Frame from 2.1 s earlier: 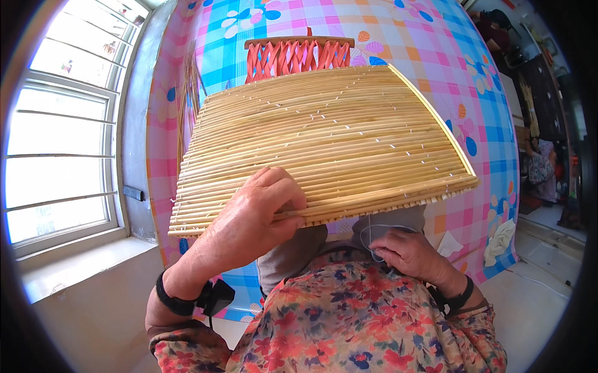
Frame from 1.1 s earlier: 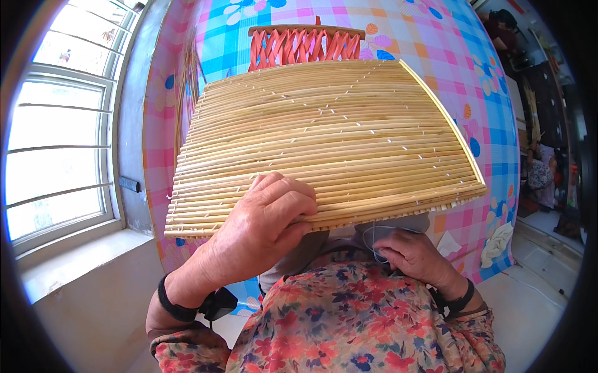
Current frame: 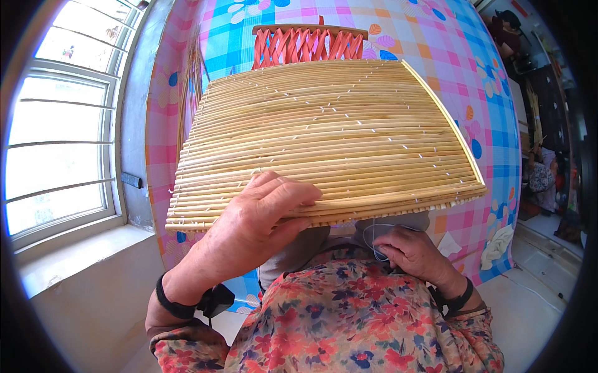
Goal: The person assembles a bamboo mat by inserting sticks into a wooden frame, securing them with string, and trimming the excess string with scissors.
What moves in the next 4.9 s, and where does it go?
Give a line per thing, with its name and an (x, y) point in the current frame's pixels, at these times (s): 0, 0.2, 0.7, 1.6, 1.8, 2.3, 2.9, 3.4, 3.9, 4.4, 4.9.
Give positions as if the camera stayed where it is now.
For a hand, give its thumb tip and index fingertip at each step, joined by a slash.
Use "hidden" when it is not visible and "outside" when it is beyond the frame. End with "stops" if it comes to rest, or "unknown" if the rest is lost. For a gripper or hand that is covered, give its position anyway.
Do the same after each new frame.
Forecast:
bamboo stick mat: (322, 138) (321, 138) (313, 140) (323, 137) (323, 137) (323, 138) (323, 137) (321, 138) (336, 139) (341, 136) (327, 136)
thin white string: (375, 237) (375, 236) (375, 235) (373, 236) (373, 236) (373, 236) (373, 235) (377, 233) (395, 240) stops
left hand: (296, 223)/(313, 199) (279, 214)/(296, 198) (270, 209)/(288, 205) (286, 222)/(284, 213) (286, 220)/(284, 214) (286, 219)/(285, 212) (286, 211)/(285, 205) (289, 206)/(287, 203) (283, 202)/(280, 197) (291, 209)/(294, 198) (296, 223)/(305, 211)
right hand: (382, 252)/(378, 244) (382, 251)/(377, 244) (383, 249)/(379, 243) (381, 250)/(377, 242) (380, 251)/(376, 242) (380, 250)/(376, 242) (379, 248)/(375, 240) (394, 251)/(390, 243) (430, 220)/(430, 214) (410, 238)/(411, 234) (410, 226)/(411, 224)

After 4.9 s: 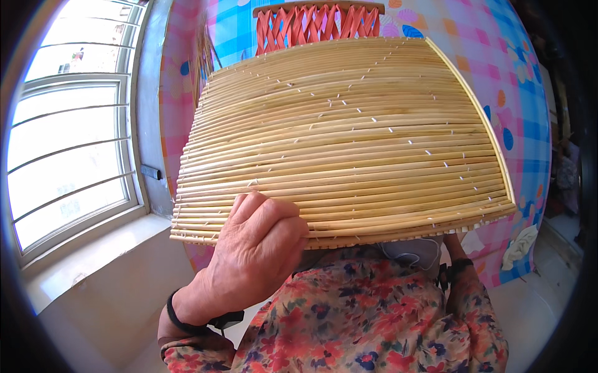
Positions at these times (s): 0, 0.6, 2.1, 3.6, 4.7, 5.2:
bamboo stick mat: (332, 138) (340, 138) (332, 142) (327, 139) (322, 150) (313, 155)
blue-handled scissors: hidden hidden hidden hidden (476, 241) (463, 268)
left hand: (295, 237)/(301, 229) (297, 238)/(303, 228) (286, 237)/(293, 225) (289, 238)/(287, 231) (299, 219)/(289, 214) (310, 211)/(298, 207)
right hand: (435, 218)/(436, 216) (431, 221)/(434, 218) (430, 219)/(439, 217) (429, 224)/(438, 220) (465, 242)/(471, 233) (461, 278)/(453, 263)

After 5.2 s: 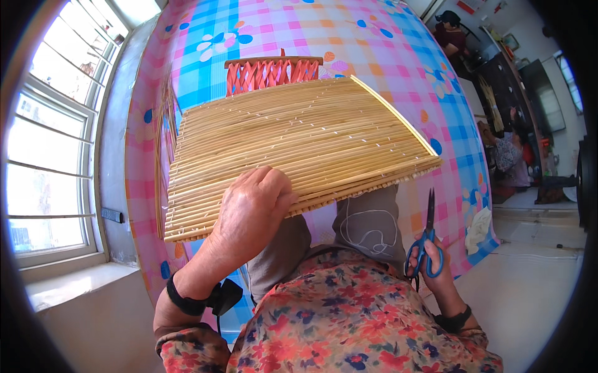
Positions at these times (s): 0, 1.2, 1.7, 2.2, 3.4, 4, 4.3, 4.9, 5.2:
blue-handled scissors: (428, 235) (354, 242) (351, 243) (350, 244) (355, 243) (356, 242) (353, 241) (358, 245) (361, 249)
right hand: (429, 241)/(418, 238) (355, 260)/(346, 263) (344, 263)/(342, 265) (339, 261)/(342, 267) (340, 267)/(349, 263) (342, 269)/(348, 257) (345, 265)/(344, 258) (351, 271)/(351, 260) (356, 275)/(353, 265)

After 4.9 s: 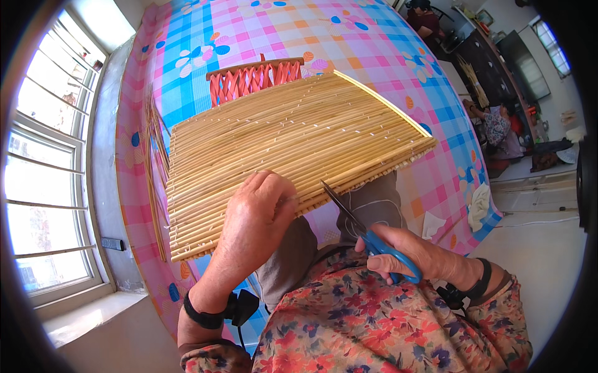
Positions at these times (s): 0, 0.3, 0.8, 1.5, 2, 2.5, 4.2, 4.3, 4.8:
right hand: (365, 263)/(362, 253) (371, 266)/(365, 257) (364, 255)/(358, 252) (358, 252)/(354, 257) stops

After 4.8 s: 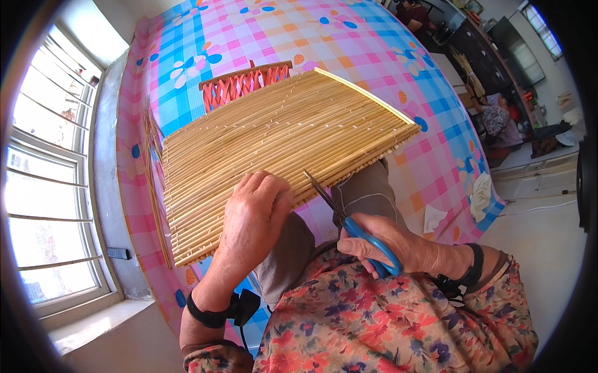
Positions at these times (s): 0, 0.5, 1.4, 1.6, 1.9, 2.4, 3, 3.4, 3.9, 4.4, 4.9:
left hand: (287, 197)/(282, 193) (271, 177)/(274, 185) (294, 195)/(289, 190) (292, 194)/(288, 188) (283, 187)/(282, 184) (280, 196)/(280, 185) stops
right hand: (337, 245)/(355, 249) (339, 242)/(352, 248) (338, 245)/(349, 247) (340, 244)/(350, 246) (342, 244)/(346, 244) (351, 240)/(346, 245) (335, 250)/(337, 250) (333, 251)/(335, 250) (332, 252)/(336, 251) (336, 246)/(332, 251) (348, 242)/(341, 247)

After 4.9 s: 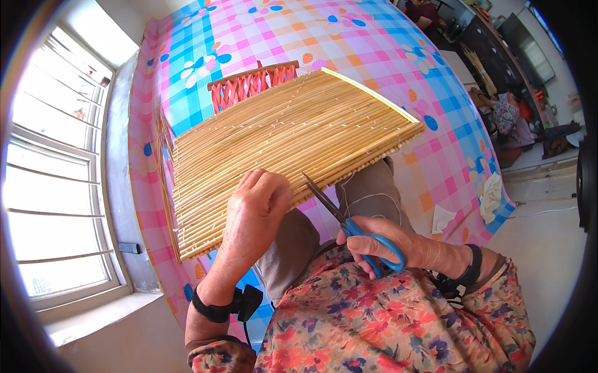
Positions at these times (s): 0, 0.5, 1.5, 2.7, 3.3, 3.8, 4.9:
blue-handled scissors: (346, 224) (352, 219) (352, 216) (366, 236) (364, 225) (359, 225) (354, 227)
left hand: (284, 194)/(282, 188) (285, 195)/(283, 189) (251, 168)/(267, 175) (277, 194)/(277, 190) (280, 192)/(277, 194) stops
right hand: (346, 241)/(343, 246) (349, 235)/(348, 242) (352, 232)/(350, 240) (367, 263)/(370, 257) (365, 249)/(364, 247) (360, 250)/(360, 247) (358, 249)/(357, 250)

